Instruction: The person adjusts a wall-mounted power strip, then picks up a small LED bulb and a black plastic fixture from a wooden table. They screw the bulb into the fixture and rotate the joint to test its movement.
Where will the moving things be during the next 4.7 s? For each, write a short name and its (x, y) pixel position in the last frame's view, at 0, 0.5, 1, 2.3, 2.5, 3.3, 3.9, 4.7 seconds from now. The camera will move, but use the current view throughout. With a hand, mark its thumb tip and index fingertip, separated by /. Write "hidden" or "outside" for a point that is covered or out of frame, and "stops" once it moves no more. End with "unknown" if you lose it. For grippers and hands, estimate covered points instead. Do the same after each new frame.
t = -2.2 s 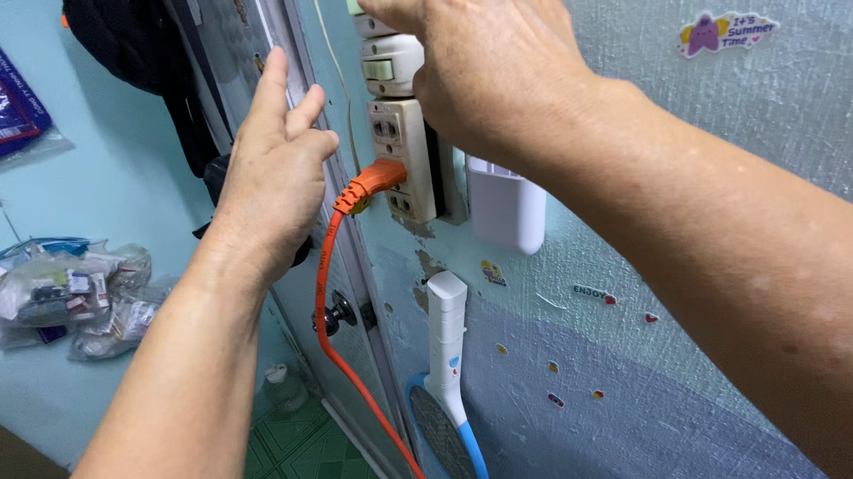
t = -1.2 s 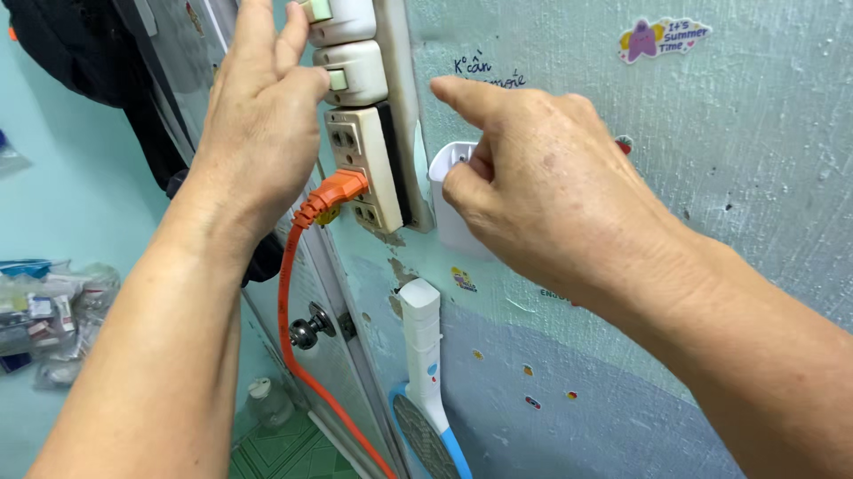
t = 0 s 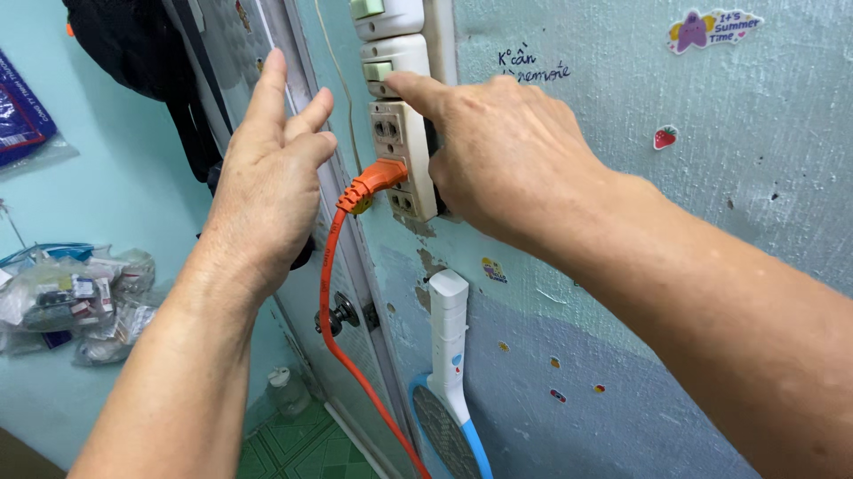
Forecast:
left hand: (322, 140)/(270, 47) (284, 142)/(231, 60) (291, 148)/(242, 74) (338, 160)/(286, 66) (339, 157)/(286, 61) (344, 142)/(295, 39) (366, 147)/(316, 53) (377, 156)/(327, 39)
right hand: (456, 156)/(399, 74) (449, 136)/(372, 77) (497, 160)/(464, 99) (445, 122)/(387, 46) (456, 121)/(391, 65) (468, 128)/(447, 73) (488, 141)/(457, 81) (486, 144)/(451, 91)

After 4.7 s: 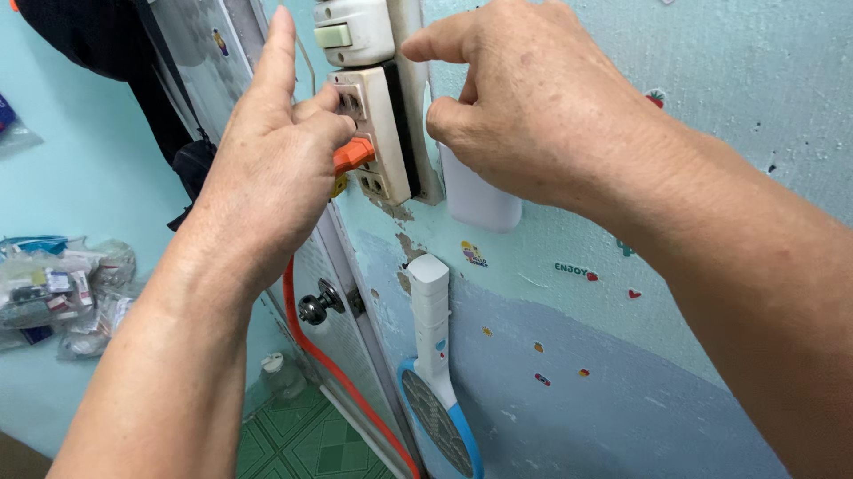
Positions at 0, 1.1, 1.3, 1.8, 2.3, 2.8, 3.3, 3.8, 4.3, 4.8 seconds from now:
left hand: (341, 128)/outside (329, 110)/outside (302, 133)/(232, 22) (236, 155)/(163, 71) (329, 114)/outside (358, 123)/(286, 6) (355, 106)/outside (318, 123)/outside (315, 112)/(246, 1) (320, 120)/outside
right hand: (459, 107)/(419, 50) (449, 113)/(403, 50) (451, 114)/(402, 51) (393, 99)/(334, 26) (443, 100)/(398, 44) (457, 108)/(425, 58) (440, 111)/(405, 56) (399, 93)/(353, 12) (408, 93)/(364, 29) (435, 105)/(387, 35)

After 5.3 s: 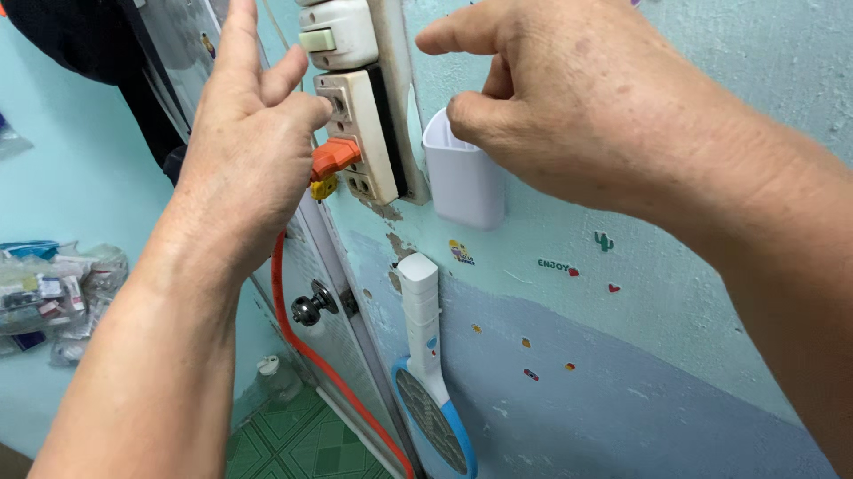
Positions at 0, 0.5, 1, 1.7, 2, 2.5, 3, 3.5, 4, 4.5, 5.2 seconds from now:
left hand: (317, 116)/outside (313, 123)/outside (305, 129)/(232, 8) (298, 132)/(232, 4) (296, 132)/outside (295, 119)/outside (315, 107)/outside (248, 142)/(171, 47) (240, 163)/(164, 71) (221, 184)/(136, 75) outside
right hand: (476, 107)/(445, 38) (437, 116)/(399, 57) (388, 88)/(347, 24) (377, 85)/(325, 23) (368, 70)/(334, 28) (397, 92)/(346, 34) (419, 89)/(391, 25) (354, 99)/(307, 24) (351, 100)/(344, 56) (289, 136)/(291, 88) (22, 321)/(32, 264)

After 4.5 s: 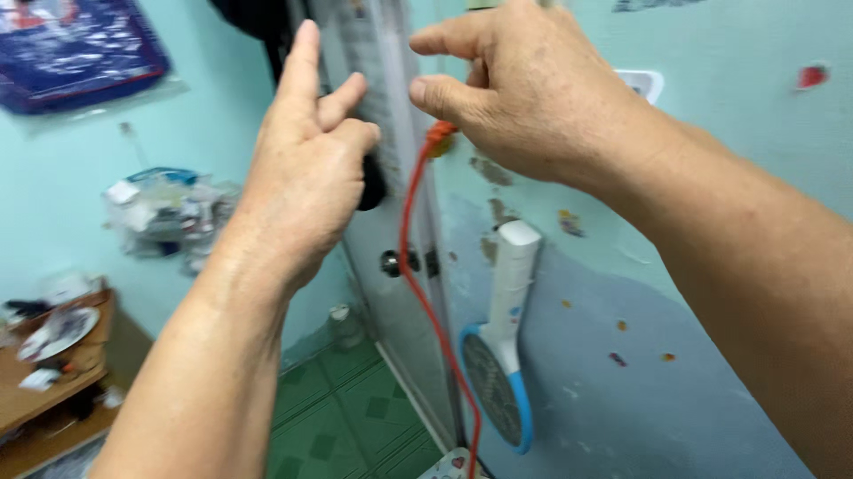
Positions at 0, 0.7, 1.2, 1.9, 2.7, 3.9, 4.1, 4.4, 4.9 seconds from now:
left hand: (364, 135)/(303, 26) (185, 248)/(98, 153) outside outside outside unknown
right hand: (435, 96)/(436, 50) (199, 231)/(201, 186) (32, 334)/(14, 269) outside outside outside outside outside outside

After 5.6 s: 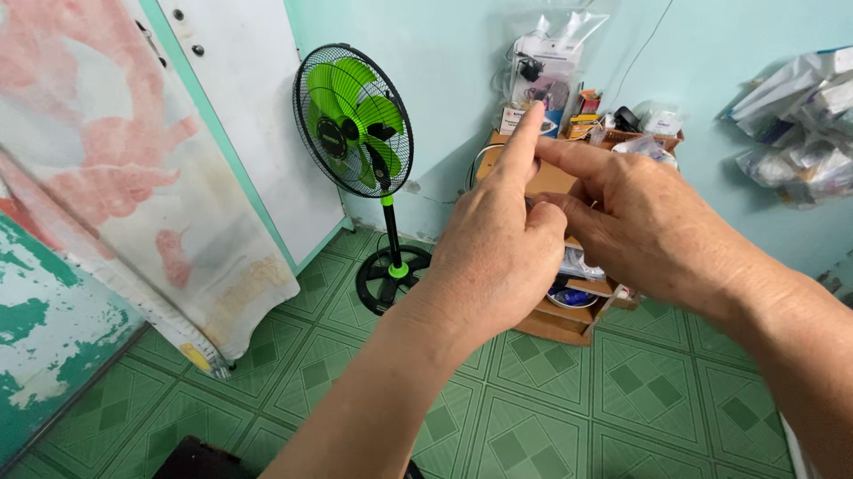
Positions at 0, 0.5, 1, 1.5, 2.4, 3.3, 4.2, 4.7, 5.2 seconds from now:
left hand: (546, 201)/(531, 101) (554, 167)/(531, 82) (629, 134)/(622, 60) (653, 114)/(689, 42) (686, 163)/(764, 114) (536, 181)/(549, 172) (446, 192)/(446, 190) (450, 176)/(449, 181) (456, 160)/(457, 168)
right hand: (543, 197)/(523, 156) (539, 174)/(520, 139) (613, 150)/(603, 103) (665, 126)/(683, 83) (684, 175)/(733, 149) (629, 145)/(671, 128) (535, 112)/(548, 82) (555, 117)/(568, 95) (547, 142)/(557, 131)

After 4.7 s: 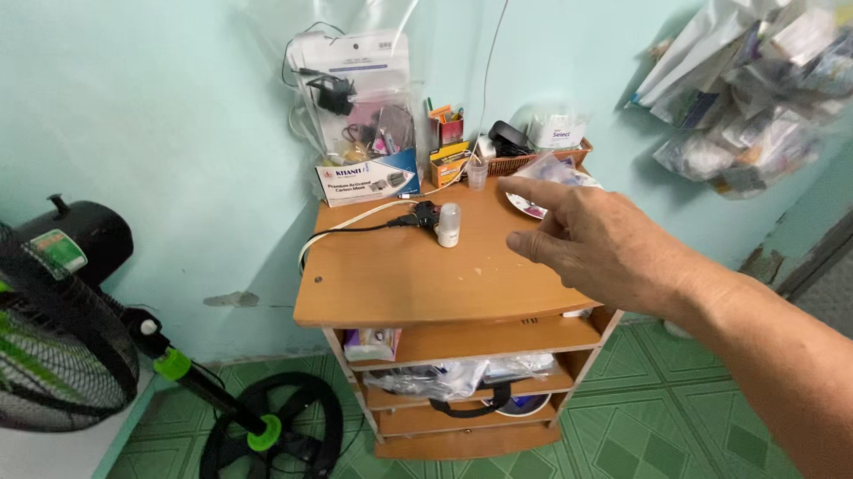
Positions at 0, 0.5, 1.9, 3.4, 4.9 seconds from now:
small white LED bulb: (449, 225) (449, 225) (449, 225) (469, 189) (459, 170)
black plastic socket fixture with cord: (425, 214) (425, 214) (425, 214) (438, 206) (430, 186)
left hand: (365, 356)/(365, 354) (363, 315)/(368, 321) (431, 289)/(413, 246) (439, 212)/(444, 230) (430, 194)/(436, 210)
right hand: (526, 246)/(522, 191) (501, 257)/(501, 226) (509, 261)/(493, 240) (464, 220)/(462, 223) (486, 185)/(468, 189)

